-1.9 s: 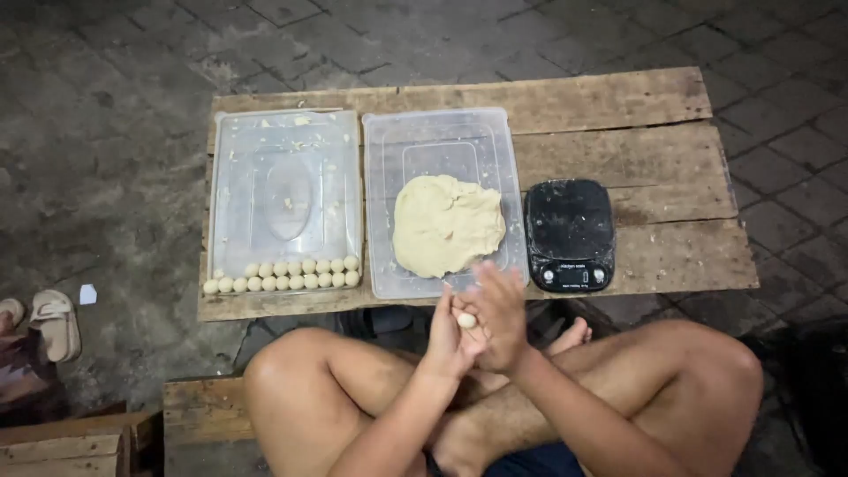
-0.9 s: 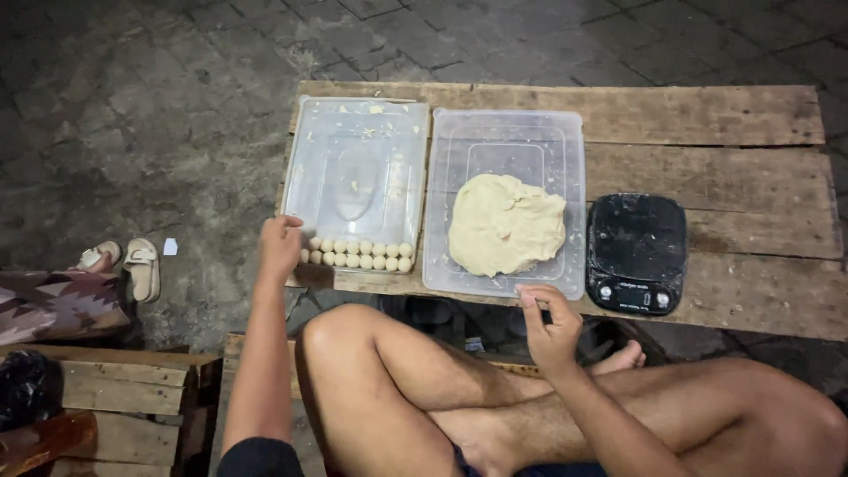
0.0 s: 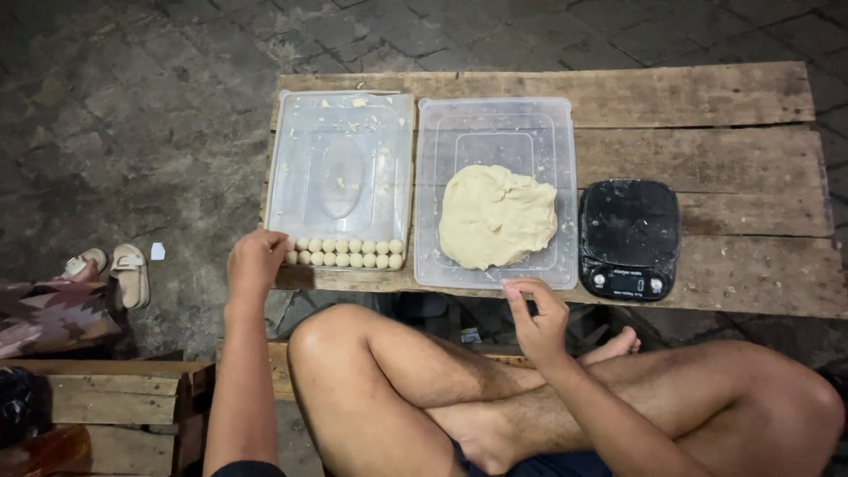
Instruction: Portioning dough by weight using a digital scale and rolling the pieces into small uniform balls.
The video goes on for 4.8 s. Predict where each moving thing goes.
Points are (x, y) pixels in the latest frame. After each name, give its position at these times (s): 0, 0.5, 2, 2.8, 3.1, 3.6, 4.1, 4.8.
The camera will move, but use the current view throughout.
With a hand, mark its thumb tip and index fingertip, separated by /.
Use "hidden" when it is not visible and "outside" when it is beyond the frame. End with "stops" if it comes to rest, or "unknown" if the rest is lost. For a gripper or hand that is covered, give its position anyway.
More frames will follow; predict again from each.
small dough ball: hidden hidden hidden (591, 207) (628, 221) (667, 217) (689, 217) (655, 243)
left hand: (284, 245)/(285, 241) (302, 241)/(301, 240) (505, 267)/(482, 205) (506, 262)/(481, 204) unknown
right hand: (510, 287)/(507, 289) (511, 286)/(510, 286) (546, 209)/(543, 185) (577, 212)/(578, 203) (616, 222)/(613, 218) (680, 220)/(675, 203) (712, 204)/(695, 203) (670, 238)/(666, 206)

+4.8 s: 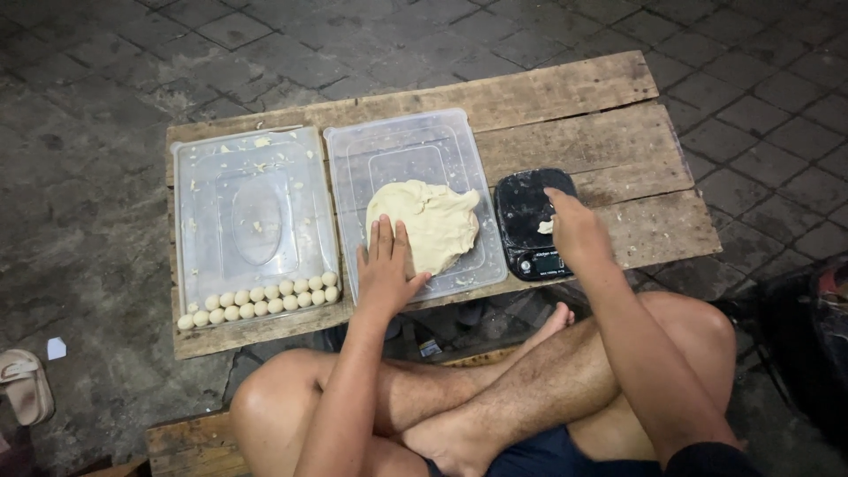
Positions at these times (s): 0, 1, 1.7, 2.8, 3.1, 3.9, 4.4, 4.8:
small dough ball: (547, 227) (550, 225) (550, 224) (439, 270) (393, 264) hidden hidden (552, 216)
left hand: (429, 276)/(399, 223) (410, 253)/(409, 245) (415, 245)/(411, 251) (427, 262)/(442, 264) (406, 256)/(405, 259) (469, 317)/(471, 299) (413, 286)/(451, 280) (431, 289)/(455, 290)
right hand: (558, 220)/(549, 193) (595, 230)/(599, 227) (540, 233)/(567, 228) (467, 299)/(469, 304) (464, 232)/(461, 226) (468, 299)/(477, 249) (440, 345)/(429, 323) (542, 220)/(547, 212)

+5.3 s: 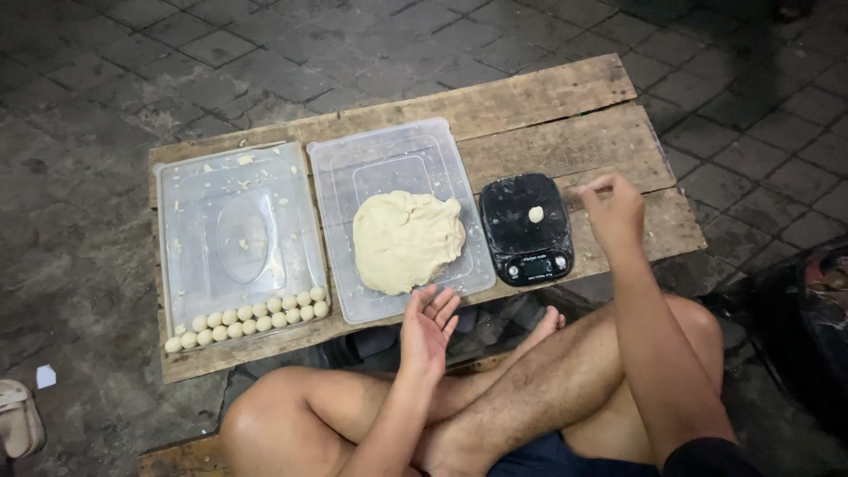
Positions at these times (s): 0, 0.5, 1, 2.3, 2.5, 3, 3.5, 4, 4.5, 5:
small dough ball: (535, 213) (535, 213) (535, 213) (456, 316) (407, 303) (418, 312) (430, 322) (444, 334) (490, 269) (523, 221)
left hand: (413, 290)/(433, 287) (420, 291)/(437, 288) (420, 292)/(439, 288) (450, 294)/(461, 312) (401, 285)/(417, 294) (417, 284)/(409, 262) (443, 306)/(455, 283) (415, 306)/(441, 279) (416, 292)/(445, 299) (406, 291)/(442, 282)
right hand: (581, 193)/(592, 191) (581, 181)/(571, 204) (546, 218)/(547, 190) (458, 326)/(463, 326) (485, 267)/(486, 266) (454, 231)/(466, 220) (446, 301)/(427, 279) (444, 350)/(432, 285) (443, 342)/(429, 317) (518, 228)/(523, 214)

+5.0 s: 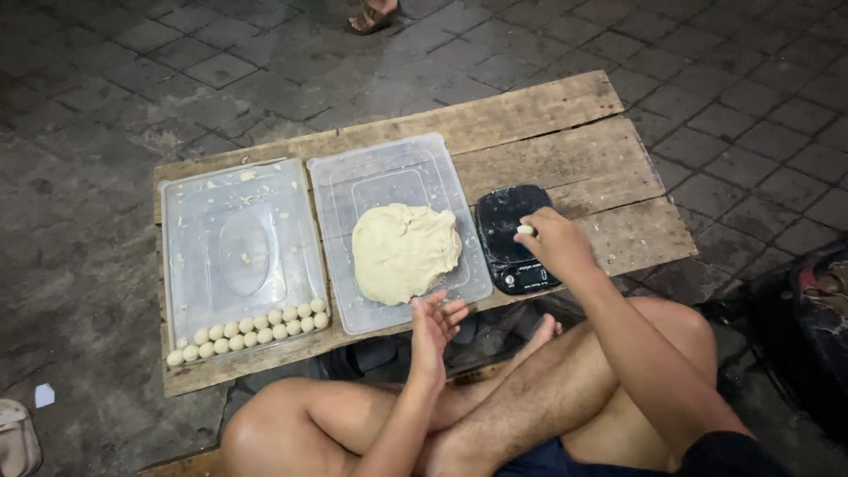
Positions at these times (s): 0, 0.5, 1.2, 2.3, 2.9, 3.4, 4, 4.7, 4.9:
small dough ball: (525, 231) (527, 231) (527, 231) hidden (442, 343) (438, 348) (305, 343) (162, 337) (163, 337)
left hand: (411, 300)/(445, 292) (434, 299)/(445, 290) (440, 299)/(446, 293) (386, 317)/(405, 276) (416, 329)/(437, 307) (434, 329)/(449, 310) (173, 326)/(187, 314) (155, 338)/(146, 324) (189, 312)/(179, 287)
right hand: (520, 237)/(524, 224) (553, 215)/(564, 216) (536, 224)/(537, 212) (428, 406)/(406, 340) (432, 363)/(423, 298) (425, 362)/(417, 299) (427, 310)/(426, 298) (435, 302)/(433, 289) (437, 293)/(435, 278)

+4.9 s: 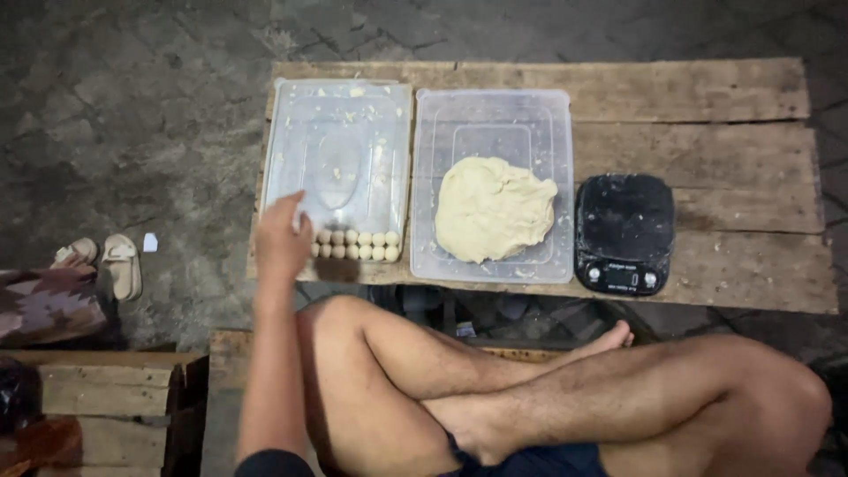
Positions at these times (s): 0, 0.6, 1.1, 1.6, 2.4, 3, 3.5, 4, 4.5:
small dough ball: hidden hidden hidden (566, 204) (579, 207) (657, 214) (654, 214) (663, 222) (663, 222)
left hand: (304, 219)/(302, 194) (465, 249)/(472, 237) (548, 242)/(547, 196) (547, 237)/(541, 190) (553, 236)/(544, 189) (557, 242)/(547, 194) stops
right hand: (538, 278)/(540, 261) (563, 239)/(567, 218) (565, 209)/(542, 184) (560, 211)/(560, 203) (568, 214)/(568, 211) (655, 223)/(660, 202) (664, 231)/(663, 196) (738, 215)/(756, 183) (636, 220)/(645, 197)

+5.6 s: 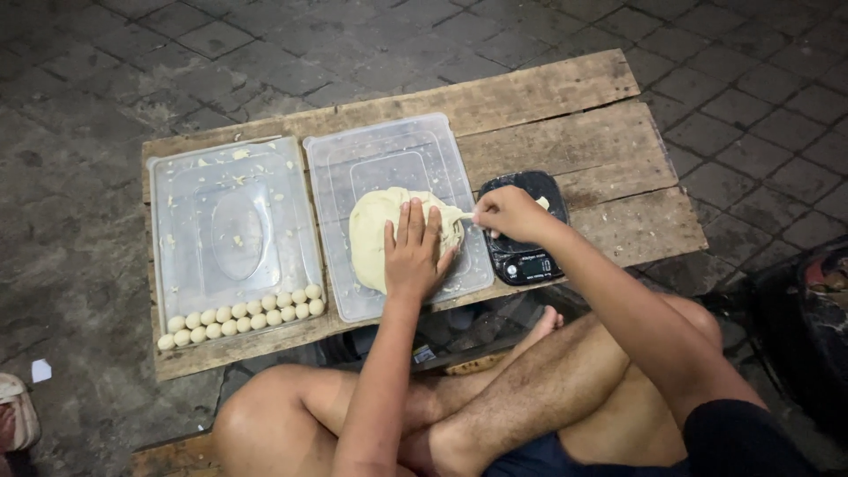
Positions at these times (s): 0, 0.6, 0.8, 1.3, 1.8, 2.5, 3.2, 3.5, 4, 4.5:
small dough ball: (542, 203) (542, 203) (538, 208) (430, 330) hidden hidden (437, 366) (428, 348) (432, 340) (366, 333)
left hand: (458, 247)/(435, 208) (440, 245)/(409, 204) (442, 255)/(421, 220) (406, 282)/(438, 267) (425, 335)/(445, 296) (388, 334)/(433, 282) (399, 327)/(434, 295) (414, 318)/(447, 300) (425, 306)/(441, 303) (356, 302)/(379, 312)
right hand: (480, 221)/(478, 223) (543, 210)/(553, 187) (542, 214)/(551, 202) (439, 341)/(422, 315) (458, 421)/(430, 330) (418, 407)/(397, 341) (432, 378)/(420, 318) (424, 350)/(431, 278) (442, 354)/(444, 266) (476, 293)/(475, 246)

